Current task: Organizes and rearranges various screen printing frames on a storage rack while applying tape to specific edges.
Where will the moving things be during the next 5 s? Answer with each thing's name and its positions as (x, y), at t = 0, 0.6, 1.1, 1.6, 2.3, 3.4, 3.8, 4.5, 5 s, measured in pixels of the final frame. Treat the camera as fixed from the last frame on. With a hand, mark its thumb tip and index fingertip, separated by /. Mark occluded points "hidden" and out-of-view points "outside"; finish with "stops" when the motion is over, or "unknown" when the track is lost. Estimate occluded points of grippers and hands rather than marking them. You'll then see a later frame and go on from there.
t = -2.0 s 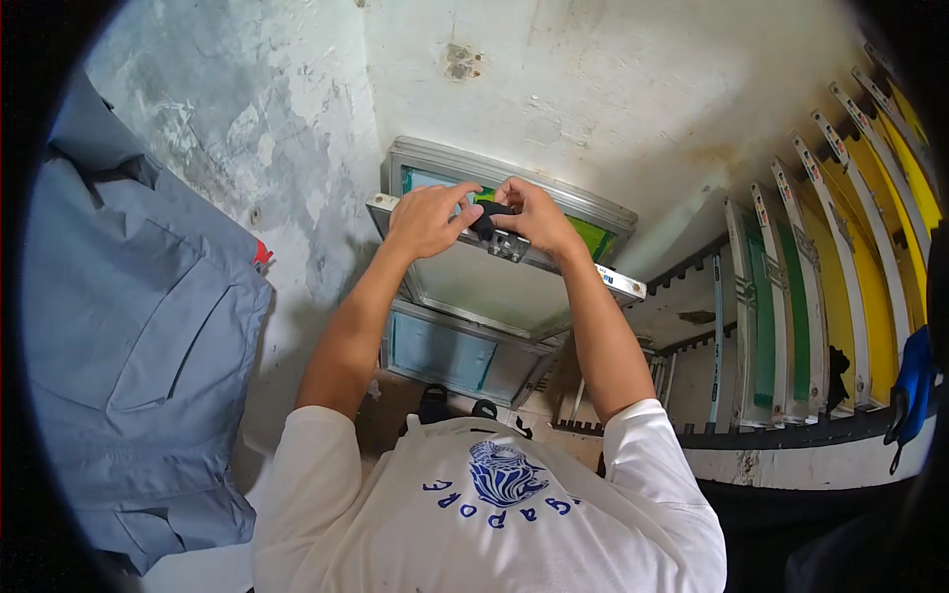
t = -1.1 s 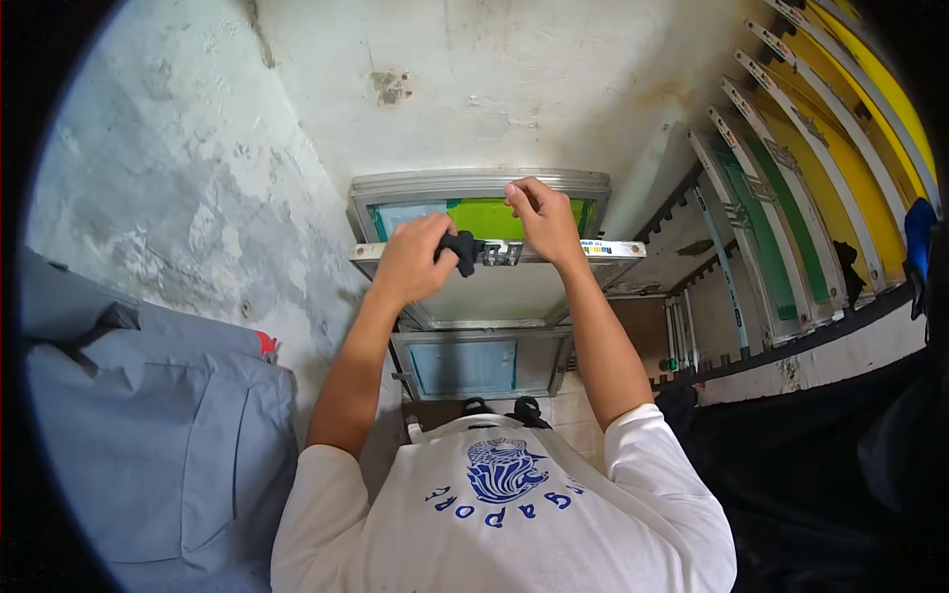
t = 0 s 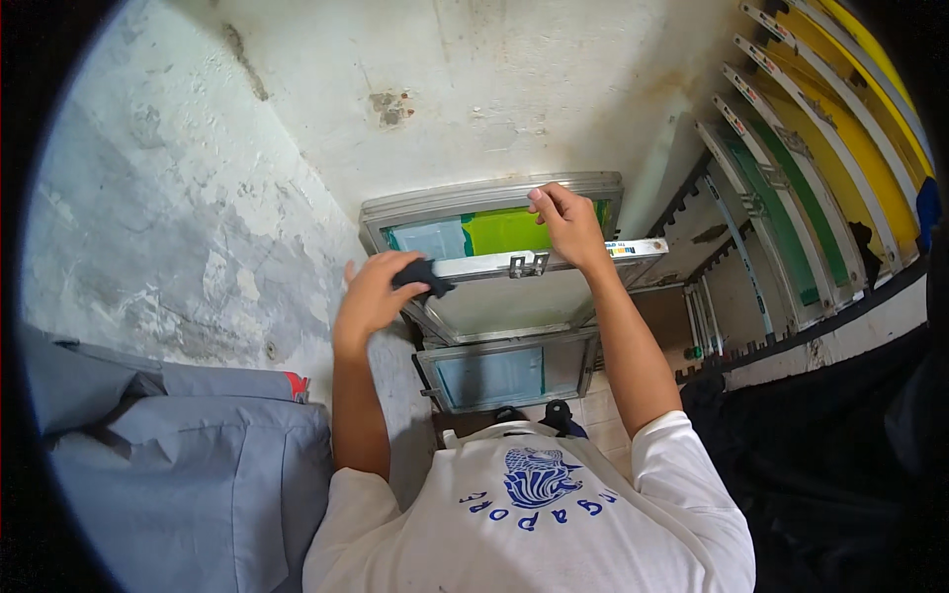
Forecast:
black cloth: (423, 277) (476, 262) (396, 274) (501, 246) (540, 259) (631, 237) (614, 224) (604, 208) (604, 208)
aluminum screen frame with pale mesh: (515, 299) (505, 297) (510, 292) (521, 296) (551, 319) (568, 300) (538, 290) (526, 277) (526, 278)
left hand: (423, 289)/(419, 260) (468, 289)/(481, 245) (399, 282)/(394, 247) (511, 239)/(499, 207) (505, 234)/(498, 228) (550, 248)/(525, 236) (537, 251)/(508, 240) (535, 224)/(519, 225) (537, 229)/(514, 230)
right hand: (532, 192)/(533, 200) (525, 183)/(525, 194) (530, 184)/(531, 196) (510, 230)/(512, 223) (534, 265)/(525, 250) (626, 235)/(621, 216) (608, 222)/(605, 203) (599, 207)/(597, 191) (598, 206)/(597, 190)

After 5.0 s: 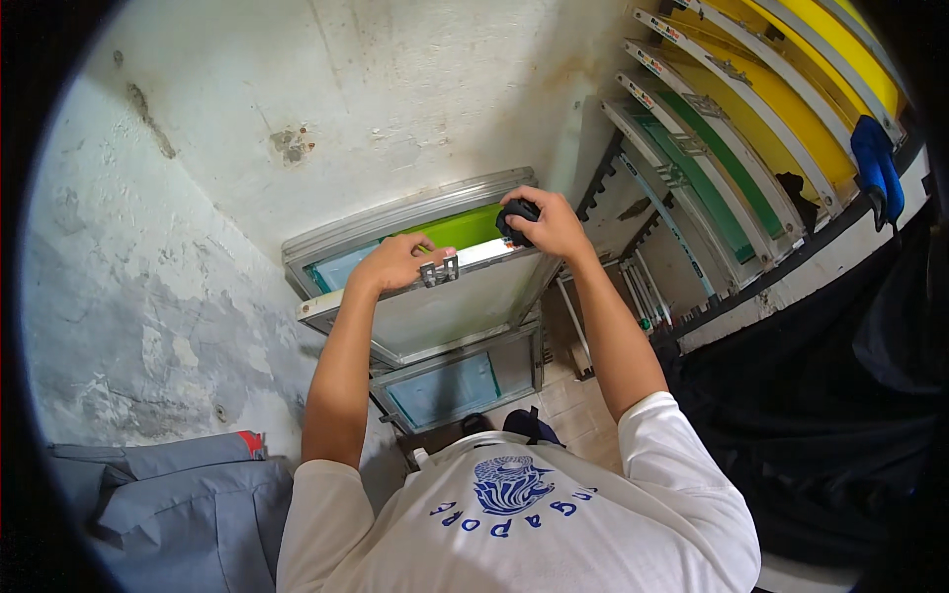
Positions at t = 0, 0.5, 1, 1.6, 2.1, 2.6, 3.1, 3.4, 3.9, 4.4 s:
black cloth: (517, 221) (522, 215) (548, 224) (569, 229) (576, 222) (559, 226) (535, 229) (488, 255) (462, 249) (502, 212)
aluminum screen frame with pale mesh: (449, 304) (456, 300) (495, 302) (519, 304) (528, 297) (511, 302) (478, 305) (461, 305) (444, 293) (436, 284)
left hand: (451, 254)/(431, 257) (453, 242)/(433, 242) (472, 250)/(449, 243) (484, 259)/(465, 243) (487, 250)/(475, 239) (476, 254)/(463, 242) (459, 257)/(452, 254) (456, 252)/(440, 249) (443, 233)/(424, 227) (436, 225)/(414, 218)
right hand: (511, 220)/(508, 203) (516, 216)/(511, 199) (545, 223)/(538, 208) (570, 228)/(562, 214) (577, 221)/(570, 209) (559, 225)/(551, 210) (532, 230)/(527, 213) (493, 259)/(480, 238) (471, 253)/(463, 228) (503, 218)/(499, 194)

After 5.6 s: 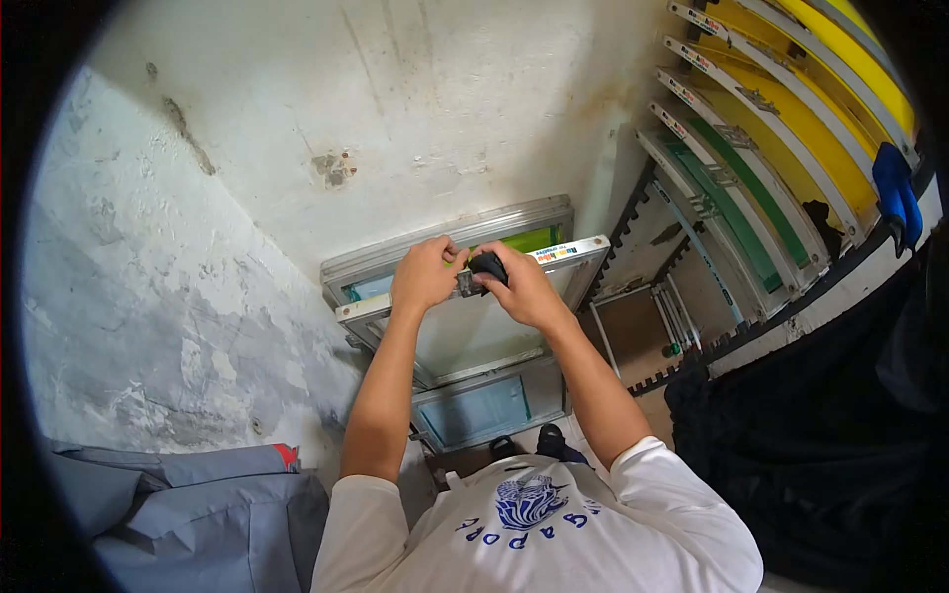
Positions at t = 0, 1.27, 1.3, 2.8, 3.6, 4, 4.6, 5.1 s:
black cloth: (488, 270) (474, 297) (474, 297) (476, 319) (493, 323) stops
aluminum screen frame with pale mesh: (474, 326) (465, 336) (465, 336) (464, 344) (475, 343) stops
right hand: (477, 277)/(477, 254) (465, 293)/(475, 284) (465, 293)/(474, 283) (476, 320)/(473, 304) (493, 327)/(491, 306) (490, 326)/(498, 303) (492, 333)/(490, 308) (492, 320)/(494, 299)

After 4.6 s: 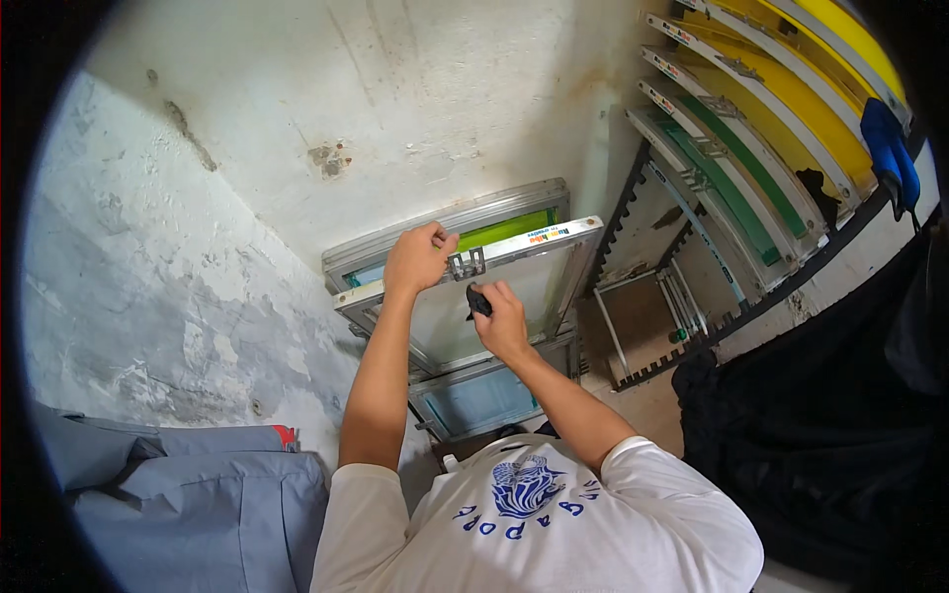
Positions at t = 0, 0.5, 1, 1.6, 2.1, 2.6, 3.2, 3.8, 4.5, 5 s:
black cloth: (477, 301) (479, 295) (468, 294) (492, 300) (473, 291) (496, 269) (512, 251) (507, 240) (648, 230) (632, 258)
aluminum screen frame with pale mesh: (466, 311) (463, 316) (461, 313) (459, 320) (461, 314) (458, 310) (468, 306) (503, 297) (529, 308) (530, 320)
left hand: (457, 236)/(444, 243) (456, 242)/(445, 249) (453, 235)/(442, 242) (453, 244)/(442, 250) (454, 236)/(444, 243) (451, 236)/(439, 242) (460, 230)/(448, 238) (467, 224)/(453, 229) (475, 242)/(460, 247) (475, 252)/(459, 256)
right hand: (478, 311)/(474, 287) (475, 297)/(476, 276) (463, 293)/(474, 283) (484, 292)/(494, 288) (468, 292)/(476, 279) (488, 264)/(493, 251) (510, 255)/(511, 231) (507, 252)/(512, 242) (648, 216)/(649, 215) (631, 249)/(639, 244)

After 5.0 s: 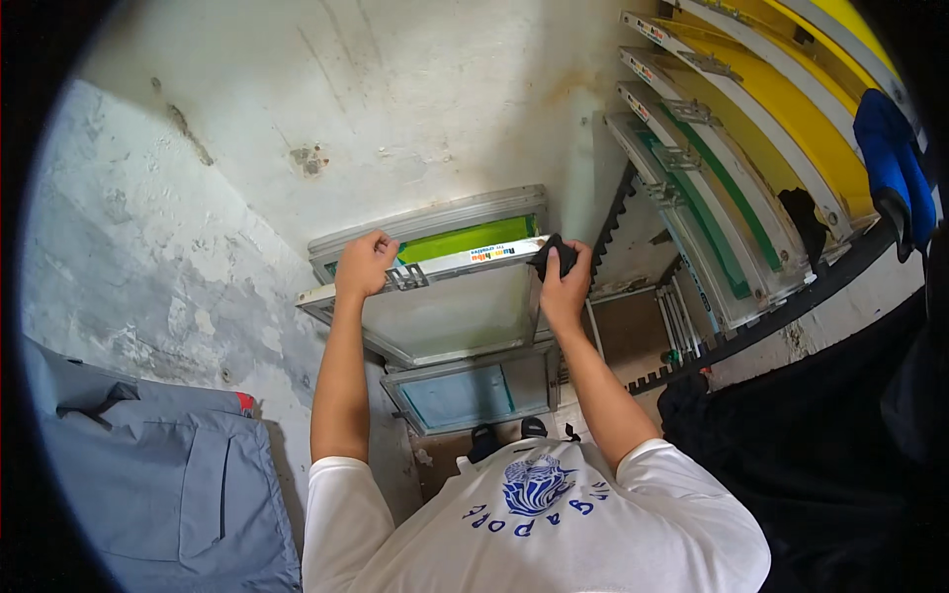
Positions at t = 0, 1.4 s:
black cloth: (555, 258) (419, 290)
aluminum screen frame with pale mesh: (448, 311) (387, 317)
left hand: (396, 242)/(385, 245) (379, 251)/(375, 252)
right hand: (552, 249)/(567, 244) (414, 281)/(425, 276)

